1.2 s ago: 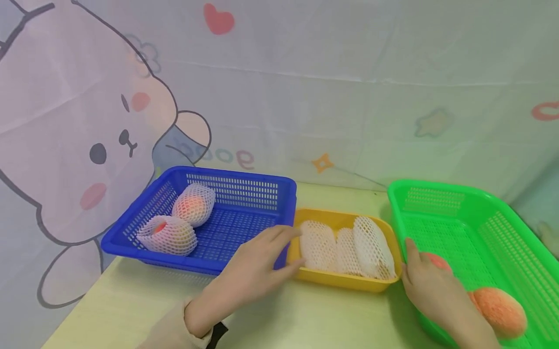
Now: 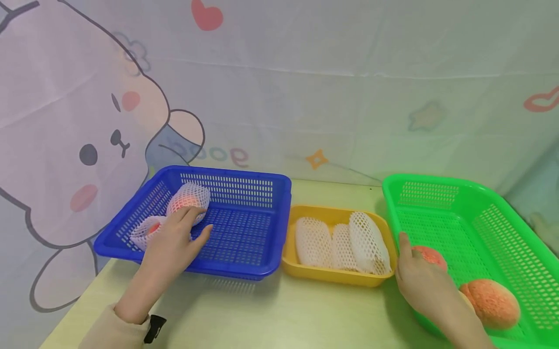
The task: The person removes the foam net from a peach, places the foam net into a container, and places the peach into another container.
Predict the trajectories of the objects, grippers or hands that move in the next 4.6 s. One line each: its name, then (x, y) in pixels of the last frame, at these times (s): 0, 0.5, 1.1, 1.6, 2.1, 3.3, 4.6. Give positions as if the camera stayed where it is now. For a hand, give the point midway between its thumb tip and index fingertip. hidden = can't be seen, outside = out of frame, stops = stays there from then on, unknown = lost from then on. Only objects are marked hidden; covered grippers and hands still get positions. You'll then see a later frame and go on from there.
yellow peach: (158, 233) (158, 233) (170, 236) (171, 236) (170, 236) (169, 236) (175, 225)
white foam net: (153, 232) (153, 232) (171, 237) (171, 237) (170, 237) (170, 237) (176, 226)
left hand: (211, 217) (186, 213) (184, 221) (179, 224) (180, 226) (180, 226) (184, 218)

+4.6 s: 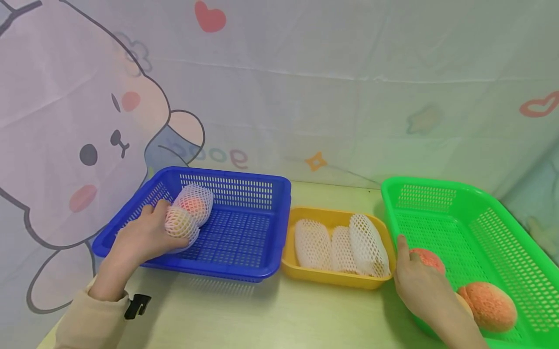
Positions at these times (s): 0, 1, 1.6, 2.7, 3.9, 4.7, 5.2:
yellow peach: (176, 226) (196, 223) (214, 225) (248, 227) (280, 229) (302, 241) (313, 252)
white foam net: (178, 227) (198, 224) (216, 226) (250, 228) (281, 230) (304, 242) (315, 254)
left hand: (184, 219) (199, 216) (217, 218) (248, 222) (281, 223) (299, 234) (311, 246)
right hand: (389, 246) (389, 246) (390, 246) (389, 247) (389, 247) (370, 248) (355, 256)

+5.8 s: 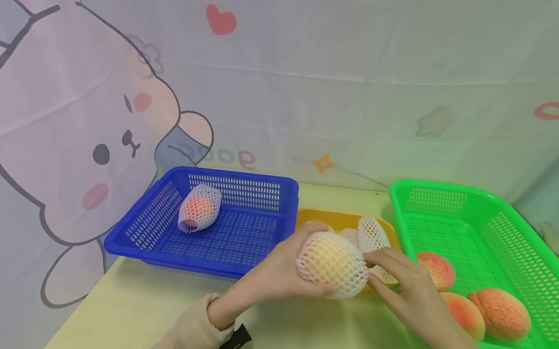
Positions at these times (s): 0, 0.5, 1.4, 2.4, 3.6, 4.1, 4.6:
yellow peach: (330, 263) (334, 267) (338, 268) (345, 271) (352, 267) (356, 267) (359, 265)
white foam net: (332, 264) (337, 268) (341, 272) (345, 275) (344, 269) stops
left hand: (326, 253) (329, 258) (335, 260) (337, 262) (330, 257) (329, 254) (326, 252)
right hand: (355, 263) (360, 260) (346, 271) (345, 273) (351, 272) (355, 269) (359, 265)

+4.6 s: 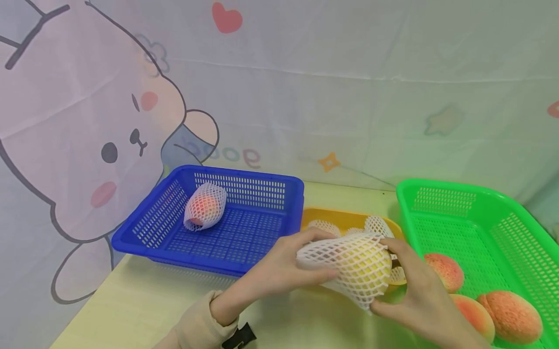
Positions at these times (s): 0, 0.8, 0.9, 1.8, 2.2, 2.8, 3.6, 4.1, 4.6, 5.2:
yellow peach: (365, 266) (368, 262) (370, 262) (387, 256) (401, 248) (425, 247) (468, 247) (489, 253) (497, 264) (502, 262)
white foam net: (350, 266) (350, 262) (350, 261) (340, 248) (339, 241) (340, 221) (336, 224) (328, 226) (323, 229) (322, 236)
left hand: (332, 252) (329, 247) (329, 247) (319, 235) (314, 228) (319, 225) (329, 223) (329, 224) (325, 222) (332, 240)
right hand: (366, 266) (369, 260) (370, 259) (378, 252) (395, 248) (417, 246) (462, 246) (477, 250) (484, 258) (489, 257)

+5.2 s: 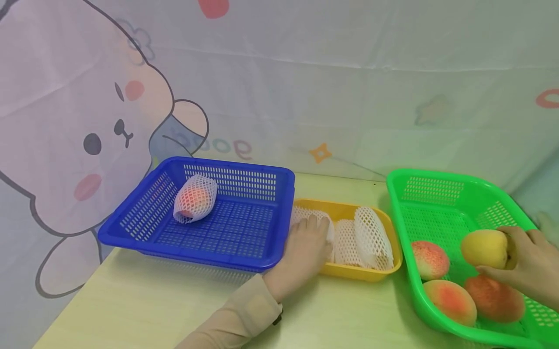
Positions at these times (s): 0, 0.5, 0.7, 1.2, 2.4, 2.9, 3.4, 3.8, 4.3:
yellow peach: (486, 250) (478, 248) (473, 253) (473, 267) stops
left hand: (323, 231) (332, 241) (332, 241) (331, 237) (334, 228) (336, 228) (339, 231) stops
right hand: (474, 245) (465, 244) (461, 247) (462, 247) (461, 249) (461, 251) (460, 254) (455, 254) (439, 250)

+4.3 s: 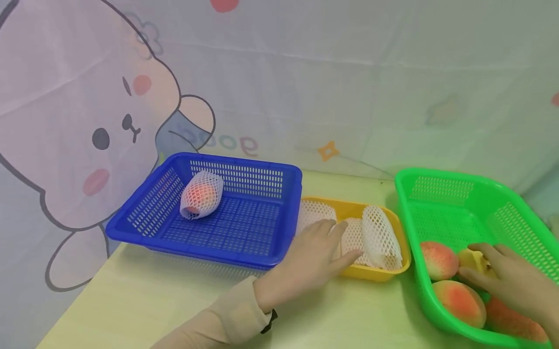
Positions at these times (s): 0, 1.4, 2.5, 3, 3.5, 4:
left hand: (345, 232) (327, 245) (301, 250) (277, 233) (248, 214) (227, 192)
right hand: (448, 251) (401, 248) stops

